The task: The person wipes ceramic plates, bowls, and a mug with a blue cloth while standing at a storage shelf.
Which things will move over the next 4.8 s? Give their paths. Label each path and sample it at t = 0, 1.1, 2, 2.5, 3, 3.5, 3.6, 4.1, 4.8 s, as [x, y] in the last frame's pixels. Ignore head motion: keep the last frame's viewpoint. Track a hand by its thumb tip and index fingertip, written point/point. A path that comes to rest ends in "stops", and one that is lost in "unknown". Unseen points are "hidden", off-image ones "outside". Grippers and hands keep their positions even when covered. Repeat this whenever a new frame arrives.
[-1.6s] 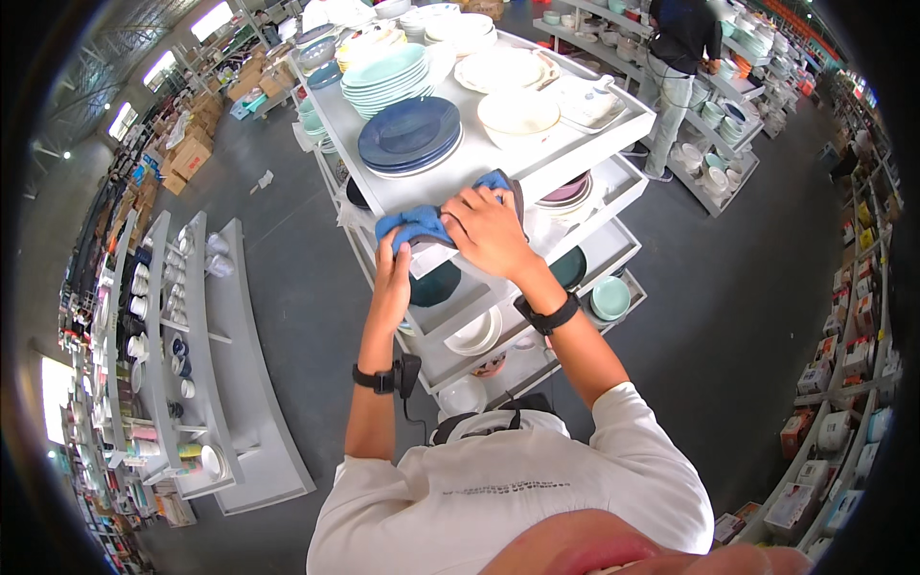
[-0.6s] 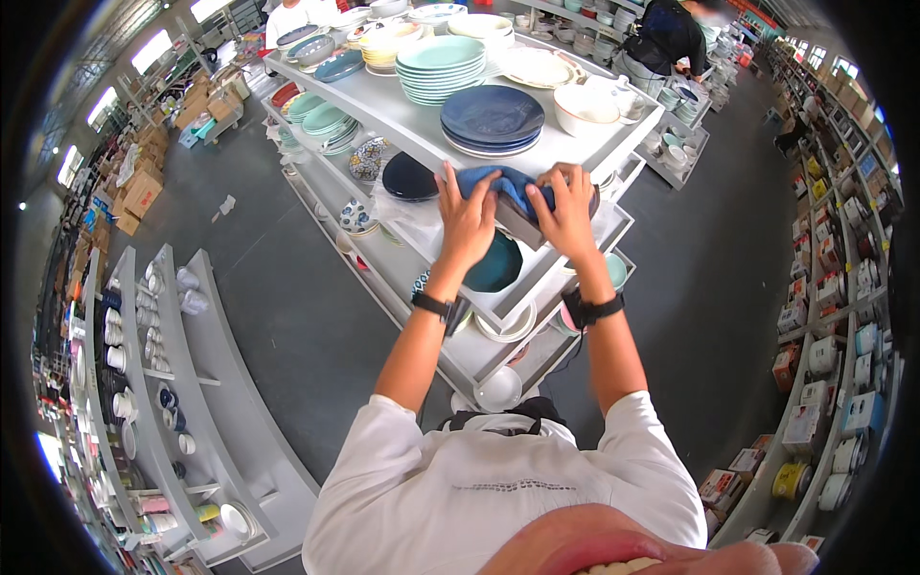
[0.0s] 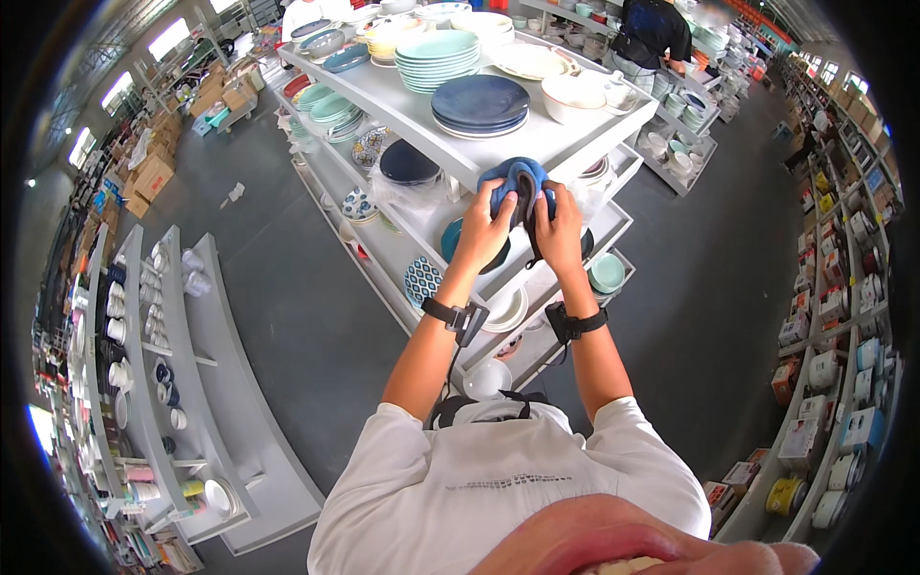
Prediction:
blue cleaning cloth: [519, 183] [512, 174] [499, 189] [507, 200] [481, 153] [472, 148] [473, 156] [436, 142] [457, 150]
left hand: [512, 194]/[503, 180] [484, 169]/[467, 163] [471, 208]/[455, 191] [488, 187]/[483, 173] [472, 177]/[466, 151] [478, 176]/[466, 144] [480, 173]/[471, 152] [440, 145]/[421, 131] [456, 175]/[445, 137]
right hand: [541, 194]/[543, 184] [546, 177]/[540, 168] [533, 203]/[522, 184] [527, 202]/[524, 192] [499, 177]/[495, 159] [470, 170]/[462, 156] [476, 173]/[468, 160] [483, 186]/[498, 163] [481, 189]/[499, 144]

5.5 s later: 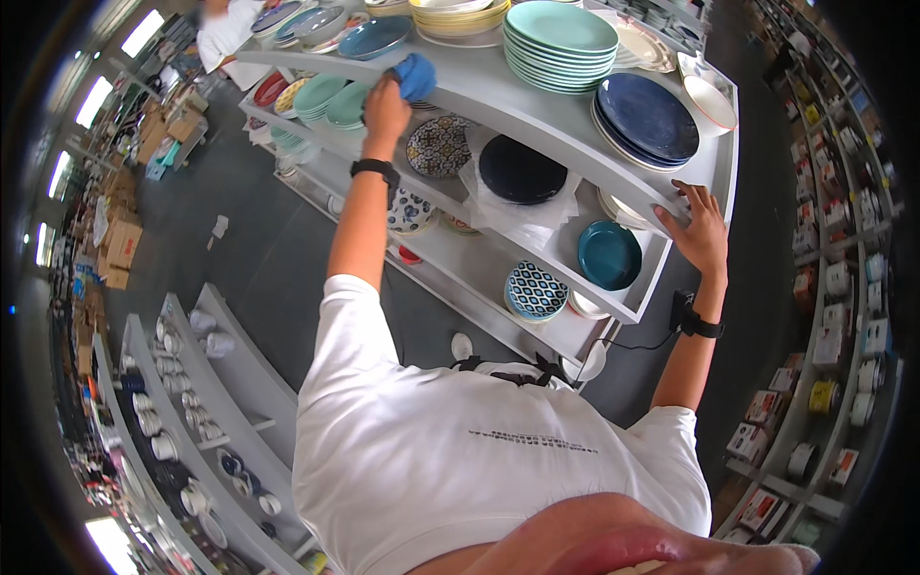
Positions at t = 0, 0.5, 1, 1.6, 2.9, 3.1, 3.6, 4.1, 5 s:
blue cleaning cloth: [411, 78] [407, 73] [480, 105] [425, 87] [565, 136] [530, 125] [685, 239] [702, 194] [701, 203]
left hand: [401, 100]/[399, 81] [395, 88]/[396, 67] [507, 130]/[473, 85] [436, 76]/[419, 59] [540, 154]/[541, 128] [501, 128]/[499, 104] [560, 131]/[569, 109] [605, 109]/[603, 93] [602, 109]/[567, 113]
right hand: [659, 209]/[676, 187] [663, 206]/[695, 190] [658, 207]/[685, 191] [391, 358]/[348, 359] [543, 185]/[545, 138] [522, 143]/[517, 108] [720, 225]/[711, 209] [730, 185]/[726, 168] [717, 193]/[693, 181]

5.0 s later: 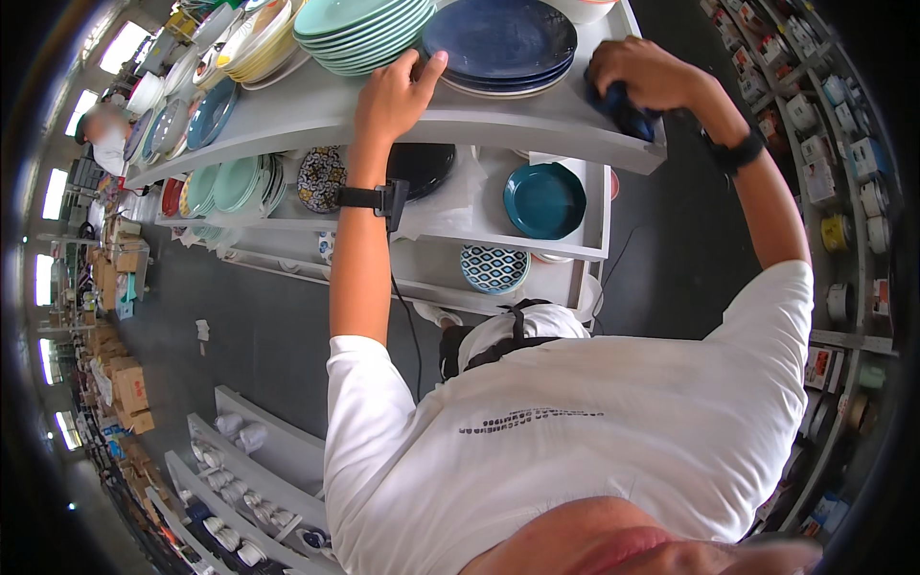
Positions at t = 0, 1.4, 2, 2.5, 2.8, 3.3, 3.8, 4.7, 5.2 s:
blue cleaning cloth: [622, 103] [657, 67] [441, 118] [348, 133] [288, 120] [275, 130] [298, 112] [365, 239] [358, 226]
left hand: [446, 57]/[417, 81] [425, 74]/[413, 88] [480, 95]/[474, 94] [326, 80]/[339, 90] [253, 84]/[270, 93] [243, 107]/[252, 110] [310, 139]/[295, 118] [347, 251]/[340, 240] [350, 233]/[370, 246]
right hand: [636, 84]/[601, 82] [654, 67]/[656, 48] [489, 115]/[490, 74] [373, 122]/[346, 80] [303, 142]/[280, 101] [283, 139]/[272, 108] [317, 137]/[297, 111] [398, 271]/[380, 261] [361, 255]/[355, 235]

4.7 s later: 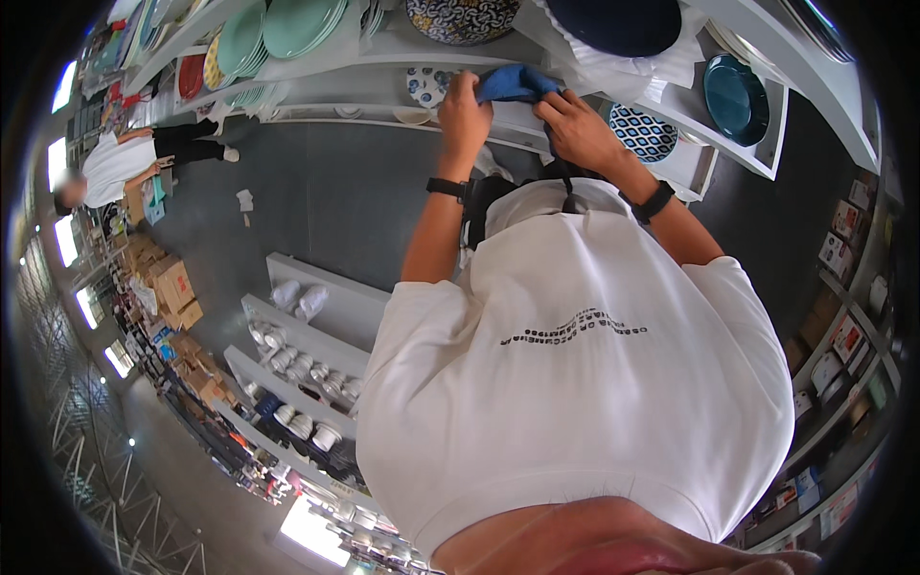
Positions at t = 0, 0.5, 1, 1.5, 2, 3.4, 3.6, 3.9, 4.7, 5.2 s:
blue cleaning cloth: [515, 83] [493, 65] [386, 69] [484, 68] [396, 68] [497, 75] [497, 78] [552, 77] [560, 82] [494, 81]
left hand: [482, 96]/[475, 82] [482, 73]/[501, 89] [367, 58]/[388, 66] [483, 71]/[501, 69] [384, 54]/[403, 60] [478, 74]/[497, 80] [490, 86]/[493, 71] [543, 85]/[558, 76] [545, 79]/[558, 75] [464, 80]/[479, 71]
right hand: [559, 129]/[538, 114] [503, 102]/[495, 76] [396, 100]/[388, 72] [469, 102]/[479, 63] [402, 94]/[392, 59] [536, 117]/[507, 101] [530, 122]/[505, 113] [576, 106]/[559, 83] [594, 117]/[573, 85] [540, 126]/[534, 100]

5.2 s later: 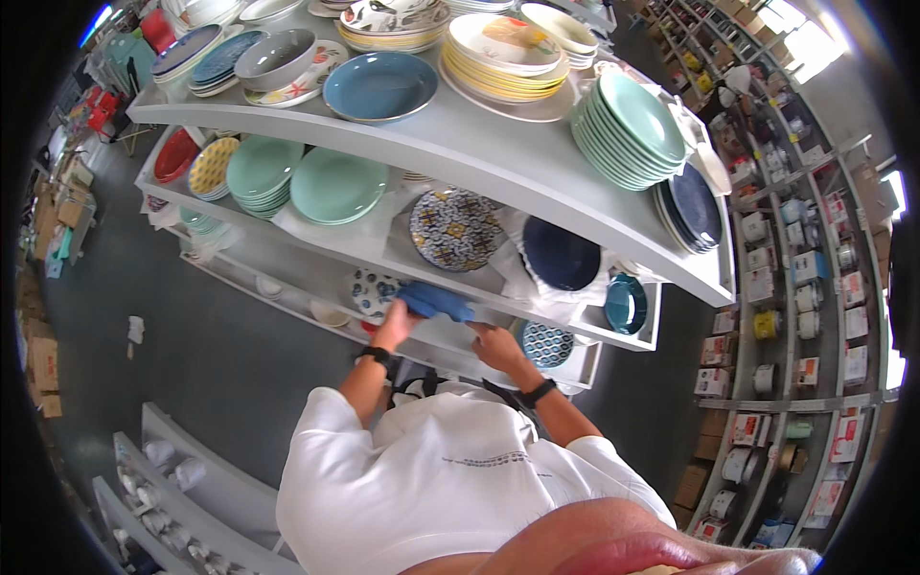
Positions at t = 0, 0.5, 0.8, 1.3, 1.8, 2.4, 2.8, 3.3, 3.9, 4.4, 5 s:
blue cleaning cloth: [437, 302] [572, 309] [528, 179] [574, 216] [450, 174] [305, 183] [252, 134] [205, 132] [202, 133] [185, 106] [136, 110]
left hand: [409, 296]/[422, 290] [541, 308]/[567, 283] [465, 178]/[523, 128] [535, 244]/[569, 195] [399, 233]/[413, 178] [281, 268]/[279, 228] [243, 203]/[220, 161] [210, 143]/[212, 135] [193, 140]/[208, 132] [199, 123]/[212, 118] [132, 125]/[135, 115]
right hand: [474, 343]/[470, 321] [584, 317]/[605, 306] [554, 198]/[566, 162] [577, 232]/[577, 188] [475, 195]/[470, 133] [355, 162]/[349, 123] [290, 118]/[303, 91] [205, 156]/[211, 122] [196, 187]/[191, 154] [155, 134]/[155, 107] [135, 119]/[140, 93]

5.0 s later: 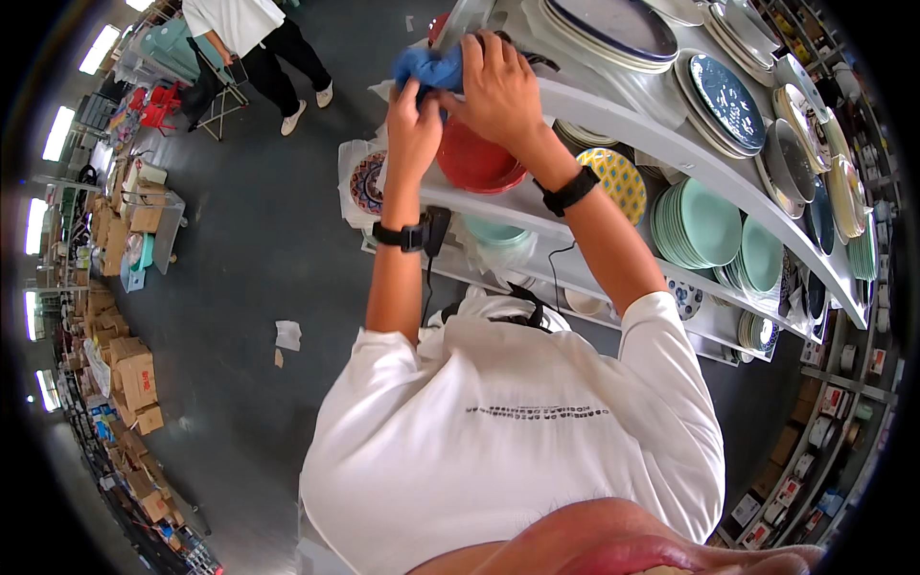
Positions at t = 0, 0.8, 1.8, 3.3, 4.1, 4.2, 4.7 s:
blue cleaning cloth: [443, 68] [450, 74] hidden [482, 229] [497, 230] [483, 228] [407, 191]
left hand: [433, 94]/[425, 75] [467, 82]/[473, 77] [453, 72]/[439, 38] [461, 242]/[450, 228] [461, 240]/[458, 228] [445, 243]/[446, 232] [398, 181]/[401, 171]
right hand: [447, 85]/[469, 38] [471, 78]/[468, 39] [514, 89]/[511, 58] [500, 231]/[505, 212] [530, 238]/[514, 218] [516, 239]/[500, 220] [400, 217]/[410, 176]

